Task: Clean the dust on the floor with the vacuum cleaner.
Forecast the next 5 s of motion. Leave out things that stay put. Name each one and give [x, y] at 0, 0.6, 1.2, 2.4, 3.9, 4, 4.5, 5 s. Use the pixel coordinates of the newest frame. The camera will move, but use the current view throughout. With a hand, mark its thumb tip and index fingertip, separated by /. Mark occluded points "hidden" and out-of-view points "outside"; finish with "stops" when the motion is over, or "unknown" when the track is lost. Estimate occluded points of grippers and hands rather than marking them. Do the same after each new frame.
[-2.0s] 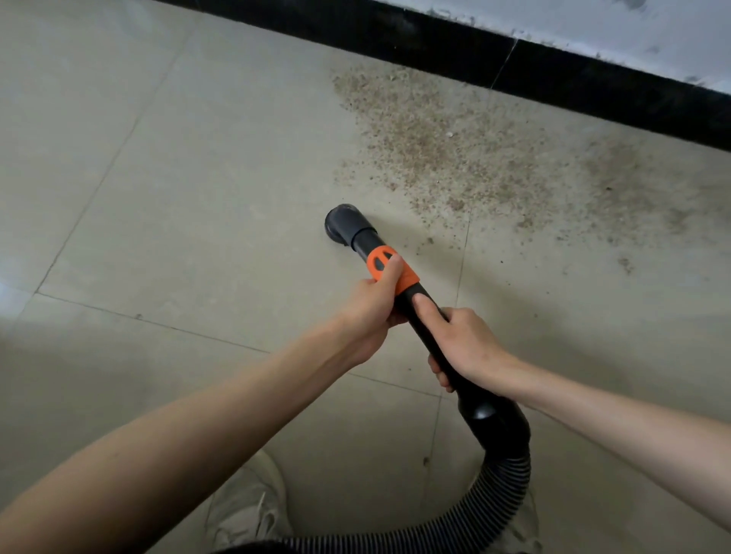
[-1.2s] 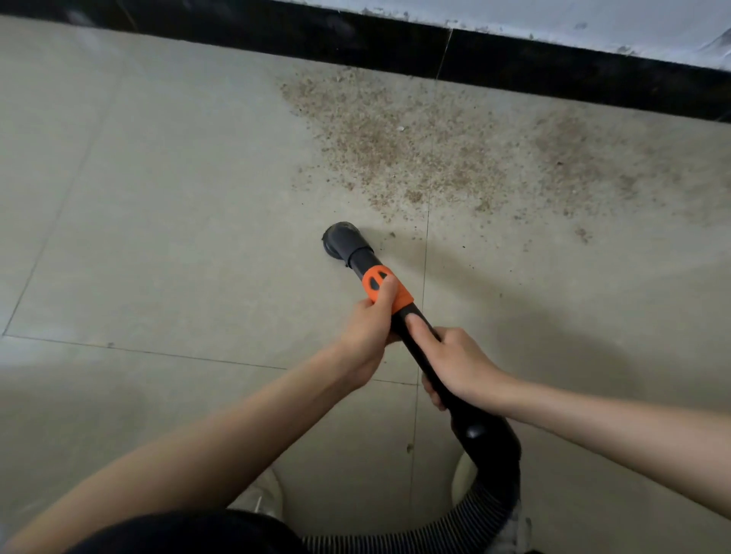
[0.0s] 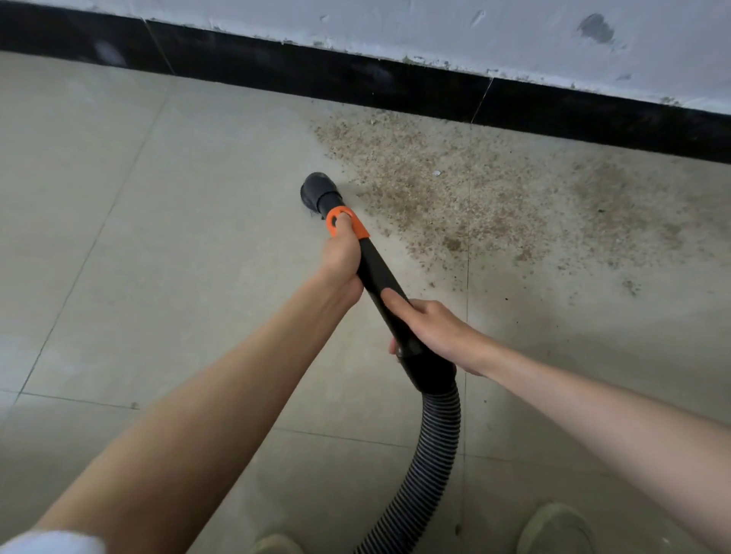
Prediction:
black and orange vacuum wand with hose: [371, 265] [278, 209] [317, 171] [438, 192] [413, 206] [432, 207] [412, 200] [279, 190]
left hand: [348, 215]/[366, 237] [258, 153]/[272, 185] [300, 140]/[314, 166] [428, 155]/[428, 182] [414, 157]/[409, 187] [433, 160]/[426, 190] [411, 150]/[404, 180] [259, 145]/[272, 177]
right hand: [377, 291]/[389, 331] [297, 270]/[320, 256] [328, 214]/[355, 219] [443, 239]/[460, 253] [405, 239]/[422, 262] [421, 241]/[438, 264] [402, 230]/[419, 253] [277, 228]/[308, 251]

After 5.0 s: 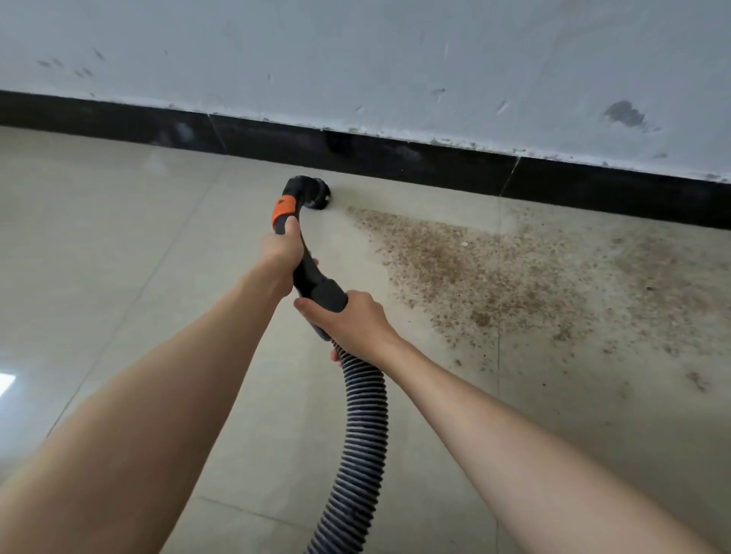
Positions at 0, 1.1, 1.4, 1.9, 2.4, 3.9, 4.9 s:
black and orange vacuum wand with hose: [304, 263] [447, 308] [479, 314] [351, 273] [329, 321] [349, 291] [397, 364]
left hand: [291, 219]/[300, 248] [452, 255]/[447, 280] [483, 258]/[473, 283] [348, 227]/[348, 252] [328, 265]/[327, 289] [350, 242]/[347, 265] [400, 305]/[398, 327]
right hand: [297, 302]/[326, 325] [436, 349]/[453, 376] [466, 350]/[482, 377] [343, 314]/[365, 341] [317, 366]/[339, 397] [340, 331]/[369, 365] [382, 424]/[399, 449]

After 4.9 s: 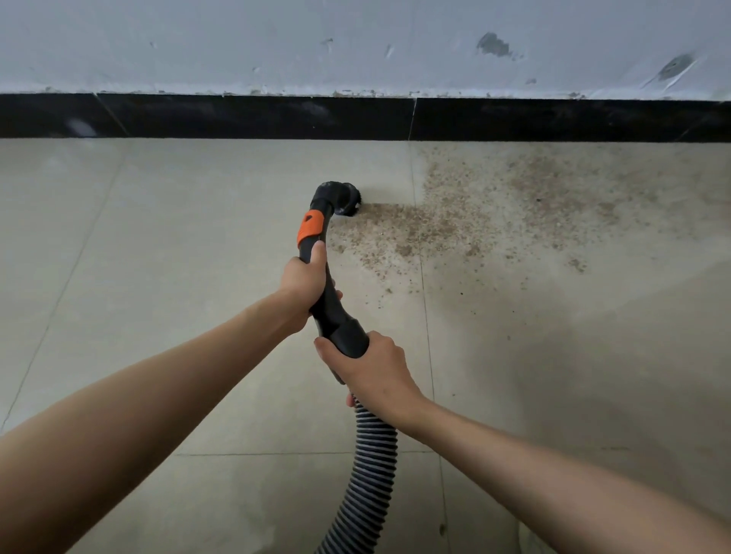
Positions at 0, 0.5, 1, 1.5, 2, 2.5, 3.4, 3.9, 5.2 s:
black and orange vacuum wand with hose: [324, 292] [365, 279] [358, 280] [364, 296] [364, 286] [315, 299] [374, 238] [384, 228] [413, 264]
left hand: [320, 243]/[324, 265] [364, 230]/[365, 253] [359, 232]/[358, 251] [365, 250]/[366, 274] [363, 241]/[363, 258] [297, 251]/[301, 273] [363, 194]/[367, 221] [379, 188]/[378, 212] [415, 210]/[407, 239]
right hand: [314, 340]/[336, 359] [352, 320]/[370, 339] [342, 320]/[357, 336] [351, 335]/[365, 345] [363, 321]/[377, 338] [321, 343]/[350, 350] [379, 274]/[401, 296] [383, 263]/[405, 285] [410, 295]/[428, 326]

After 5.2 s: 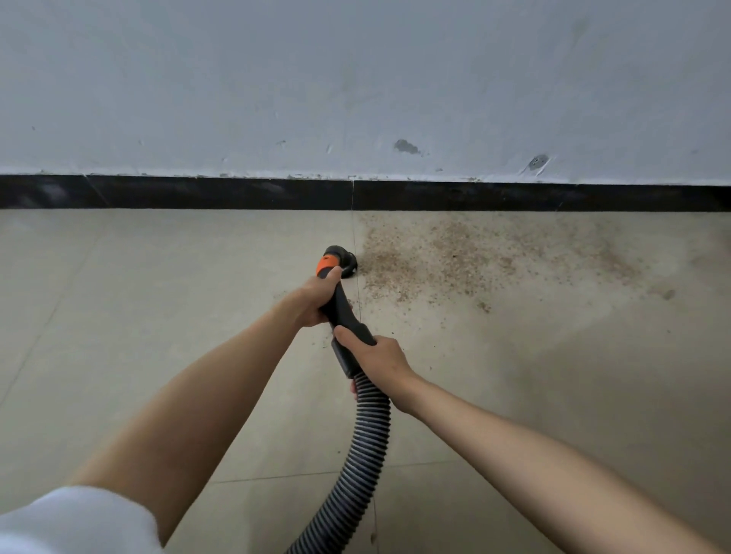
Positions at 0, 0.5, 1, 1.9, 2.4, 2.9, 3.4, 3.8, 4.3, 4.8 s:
black and orange vacuum wand with hose: [339, 308] [334, 339] [282, 329] [257, 365] [308, 378] [273, 397] [330, 394] [345, 370] [351, 417] [343, 423]
left hand: [342, 268]/[339, 290] [338, 301]/[336, 320] [277, 288]/[277, 303] [251, 325]/[247, 343] [301, 340]/[302, 353] [255, 364]/[264, 375] [322, 360]/[334, 381] [341, 336]/[344, 351] [345, 379]/[350, 398] [330, 386]/[334, 399]
right hand: [332, 331]/[347, 355] [331, 373]/[351, 397] [280, 354]/[303, 377] [263, 395]/[297, 411] [318, 416]/[342, 436] [291, 427]/[313, 428] [331, 418]/[356, 442] [341, 383]/[361, 414] [351, 441]/[367, 475] [345, 443]/[368, 477]

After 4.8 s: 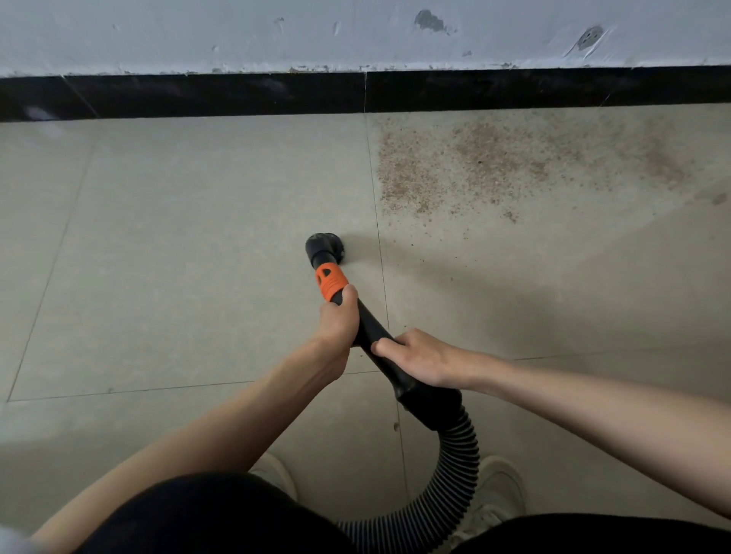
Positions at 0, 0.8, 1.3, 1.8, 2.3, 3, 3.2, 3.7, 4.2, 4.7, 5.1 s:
black and orange vacuum wand with hose: [365, 326] [379, 325] [364, 276] [267, 106] hidden hidden hidden hidden hidden hidden hidden
left hand: [351, 291]/[355, 305] [375, 288]/[377, 306] [362, 244]/[367, 262] [239, 102]/[254, 122] unknown
right hand: [369, 342]/[392, 371] [385, 343]/[398, 376] [362, 289]/[375, 316] [258, 110]/[263, 149] unknown

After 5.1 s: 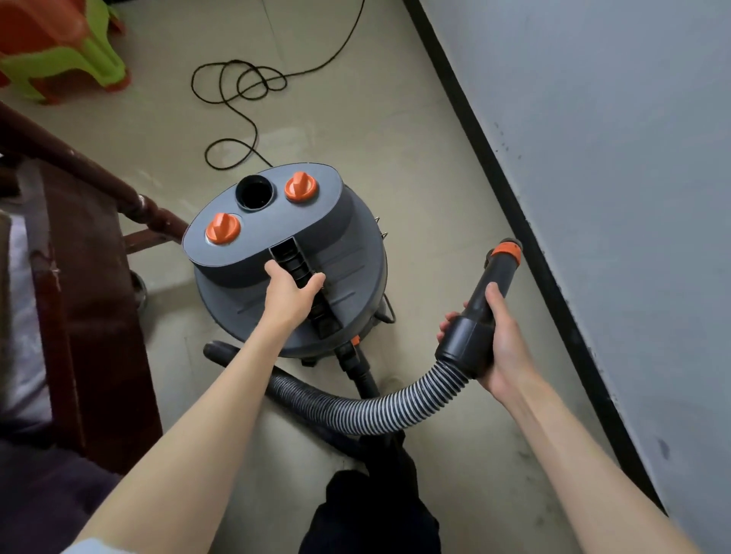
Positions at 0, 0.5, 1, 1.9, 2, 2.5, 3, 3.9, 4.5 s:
black and orange vacuum wand with hose: [484, 303] [544, 416] outside hidden hidden hidden hidden outside outside
grey canister vacuum cleaner with orange knobs: [289, 263] [296, 286] [322, 275] stops
left hand: [319, 272]/[281, 266] [344, 348]/[299, 329] outside outside unknown
right hand: [482, 280]/[449, 312] [519, 408]/[505, 419] outside unknown

